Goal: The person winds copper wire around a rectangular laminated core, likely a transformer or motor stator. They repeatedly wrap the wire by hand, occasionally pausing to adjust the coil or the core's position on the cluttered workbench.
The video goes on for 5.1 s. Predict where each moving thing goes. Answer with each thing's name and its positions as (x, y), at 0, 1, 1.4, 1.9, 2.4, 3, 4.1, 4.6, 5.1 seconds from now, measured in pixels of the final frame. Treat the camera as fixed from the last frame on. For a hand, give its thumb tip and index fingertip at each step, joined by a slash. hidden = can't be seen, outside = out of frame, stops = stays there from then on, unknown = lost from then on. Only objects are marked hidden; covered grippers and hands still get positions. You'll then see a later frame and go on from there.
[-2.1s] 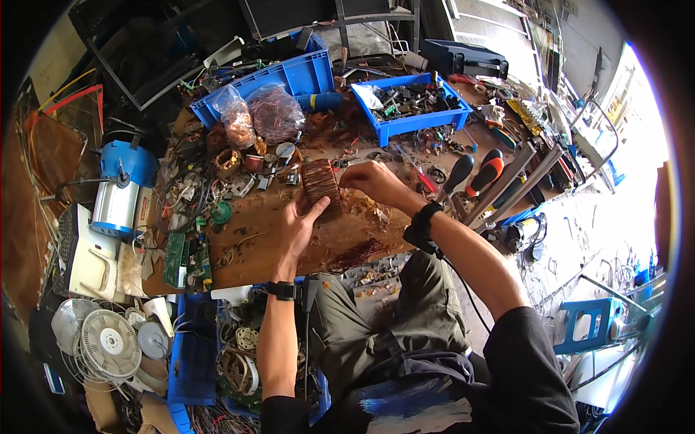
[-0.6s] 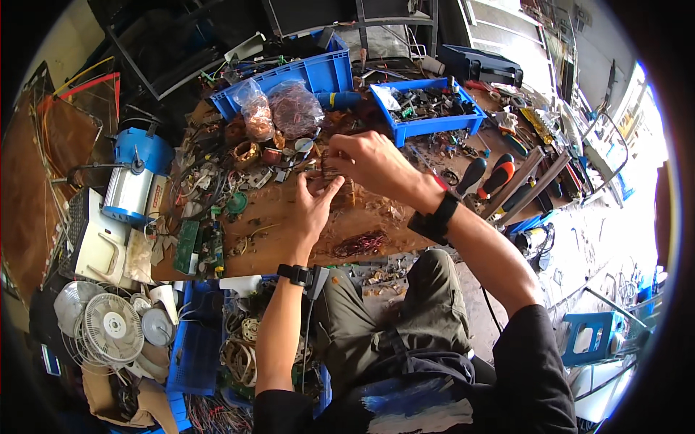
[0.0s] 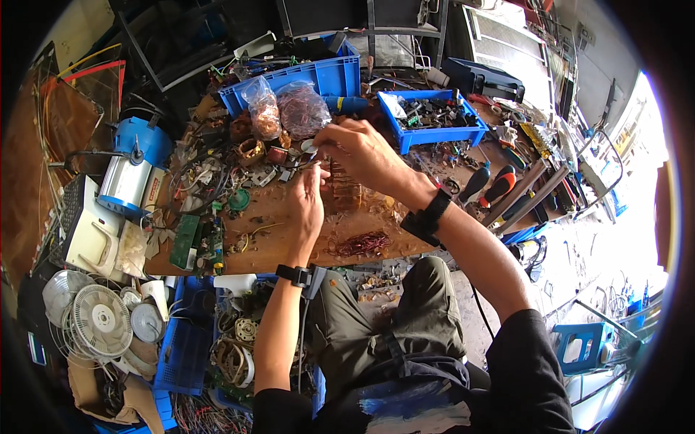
strand of copper wire: (316, 154) (378, 150) (344, 130) (344, 133) (336, 131) (330, 131) hidden hidden (366, 168)
left hand: (314, 169)/(326, 174) (300, 169)/(297, 167) (353, 152)/(343, 136) (300, 149)/(305, 145) (326, 164)/(320, 159) (310, 165)/(304, 157) (328, 183)/(326, 180) stops
right hand: (325, 152)/(321, 135) (381, 150)/(388, 144) (357, 124)/(344, 103) (384, 119)/(393, 119) (359, 112)/(359, 104) (351, 116)/(346, 110) (366, 184)/(360, 177) (358, 185)/(352, 181) (374, 169)/(374, 163)

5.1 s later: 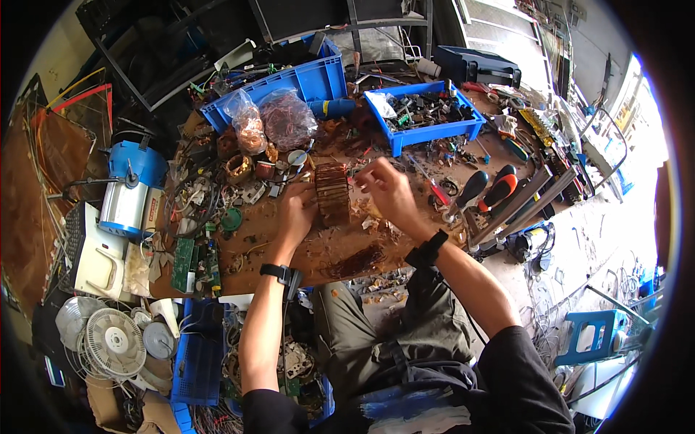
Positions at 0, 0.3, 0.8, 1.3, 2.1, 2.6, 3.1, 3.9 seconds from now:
copper-wound stator core: (332, 193) (332, 194) (333, 190) (336, 192) (332, 195) (333, 195) (332, 196) (318, 211)
strand of copper wire: (354, 178) (350, 184) (335, 156) (352, 176) (360, 129) (369, 167) (367, 73) (285, 196)
left hand: (314, 198)/(317, 190) (313, 183)/(312, 170) (345, 195)/(329, 171) (349, 195)/(332, 169) (345, 194)/(329, 168) (346, 194)/(331, 168) (348, 194)/(327, 166) (242, 166)/(247, 179)
right hand: (362, 178)/(363, 171) (357, 189)/(355, 175) (339, 167)/(341, 152) (362, 162)/(362, 169) (368, 131)/(373, 115) (379, 152)/(373, 168) (385, 39)/(387, 62) (310, 182)/(309, 184)

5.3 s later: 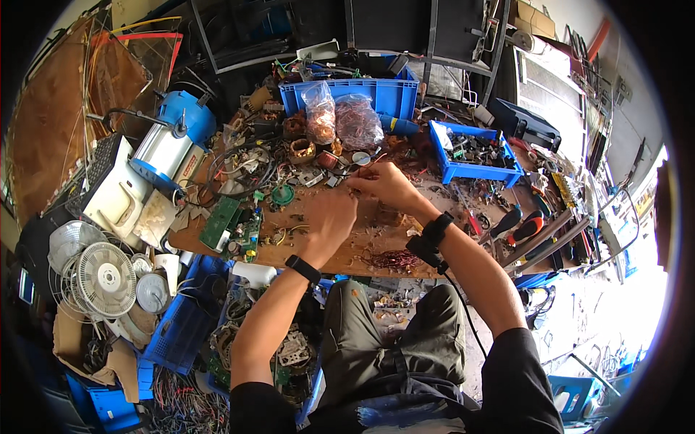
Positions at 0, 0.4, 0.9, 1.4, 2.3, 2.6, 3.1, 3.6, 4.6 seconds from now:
copper-wound stator core: (389, 213) (389, 213) (389, 213) (389, 213) (390, 195) (395, 202) (395, 202) (392, 194) (391, 196)
strand of copper wire: (351, 186) (361, 181) (377, 181) (408, 192) (417, 192) (428, 160) (354, 178) hidden hidden
left hand: (354, 198)/(339, 205) (375, 188)/(363, 184) (349, 167)/(355, 180) (348, 186)/(349, 187) (364, 198)/(370, 194) (377, 189)/(352, 159) (346, 188)/(343, 187) (367, 194)/(363, 193) (367, 188)/(369, 183)
right hand: (350, 185)/(355, 183) (359, 174)/(364, 173) (392, 186)/(389, 178) (413, 191)/(412, 190) (419, 191)/(417, 191) (434, 157)/(438, 156) (371, 179)/(372, 157) (402, 202)/(399, 195) (406, 195)/(403, 192)

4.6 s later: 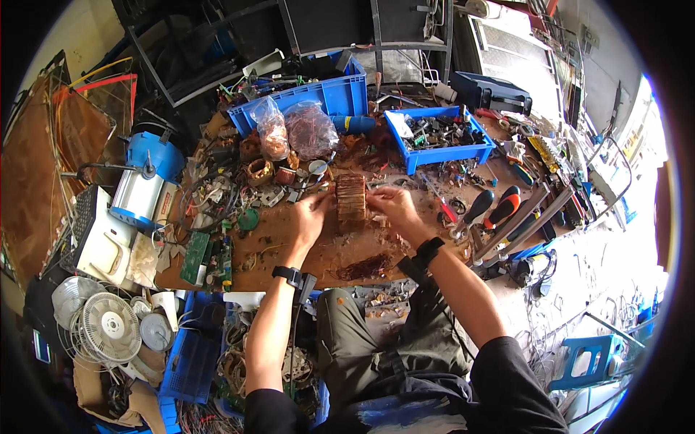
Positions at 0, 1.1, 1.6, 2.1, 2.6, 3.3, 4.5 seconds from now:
strand of copper wire: hidden (322, 177) (307, 200) (311, 196) (370, 194) (383, 188) (384, 150)
left hand: (328, 198)/(330, 192) (303, 167)/(313, 171) (288, 176)/(296, 182) (294, 189)/(289, 179) (329, 206)/(324, 196) (324, 201)/(330, 194) (345, 197)/(342, 184)
right hand: (370, 196)/(367, 194) (331, 175)/(332, 173) (318, 204)/(314, 195) (324, 202)/(318, 190) (374, 197)/(370, 193) (385, 187)/(386, 183) (385, 149)/(393, 146)

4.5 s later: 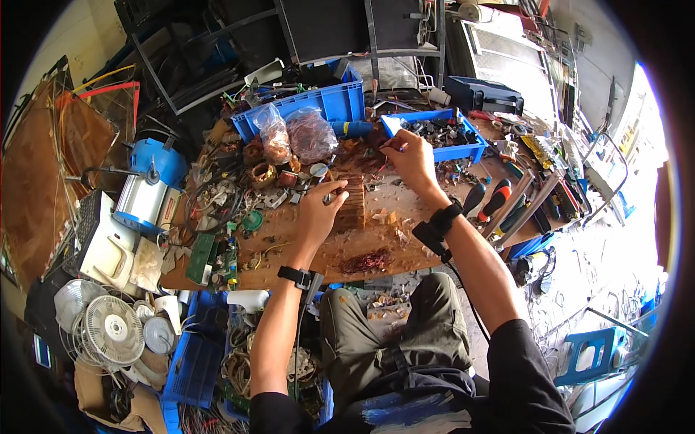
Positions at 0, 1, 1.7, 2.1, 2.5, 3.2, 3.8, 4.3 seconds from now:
strand of copper wire: (382, 151) (375, 147) (362, 160) (361, 163) (363, 163) (368, 166) (365, 151) (376, 160)
left hand: (346, 195)/(343, 184) (343, 188)/(340, 183) (346, 196)/(341, 192) (337, 199)/(334, 197) (352, 190)/(344, 190) (347, 185)/(346, 183) (352, 188)/(349, 182) (343, 191)/(343, 183)
right hand: (383, 149)/(391, 146) (375, 148)/(383, 150) (357, 156)/(365, 161) (351, 170)/(350, 169) (356, 174)/(354, 169) (356, 179)/(355, 173) (351, 165)/(351, 159) (370, 165)/(368, 160)

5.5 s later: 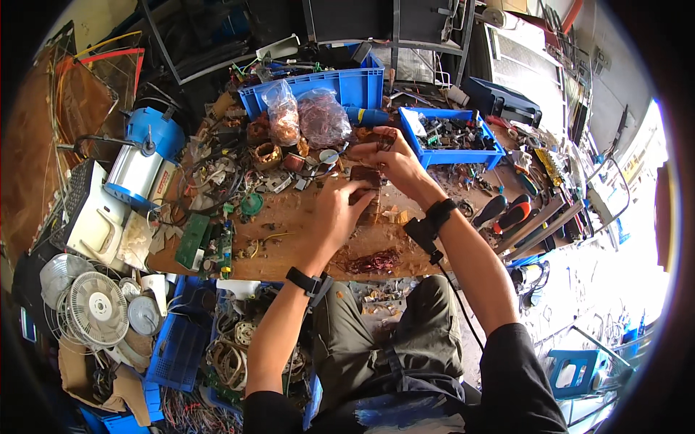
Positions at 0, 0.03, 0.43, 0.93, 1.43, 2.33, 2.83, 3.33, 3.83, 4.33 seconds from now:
strand of copper wire: (381, 141) (383, 137) (377, 137) (382, 132) (388, 128) (382, 127) (380, 142) (387, 136) (379, 145) (378, 151)
left hand: (371, 194)/(365, 183) (372, 194)/(365, 184) (370, 190)/(366, 182) (372, 192)/(370, 184) (370, 191)/(368, 184) (367, 192)/(366, 184) (370, 193)/(369, 185) (370, 194)/(369, 188) (368, 191)/(361, 188) (365, 201)/(360, 200)
right hand: (369, 150)/(372, 133) (370, 146)/(371, 131) (374, 106)/(370, 124) (394, 103)/(396, 128) (403, 95)/(397, 120) (401, 96)/(393, 112) (395, 102)/(396, 136) (399, 103)/(400, 124) (372, 155)/(370, 143) (371, 170)/(373, 145)

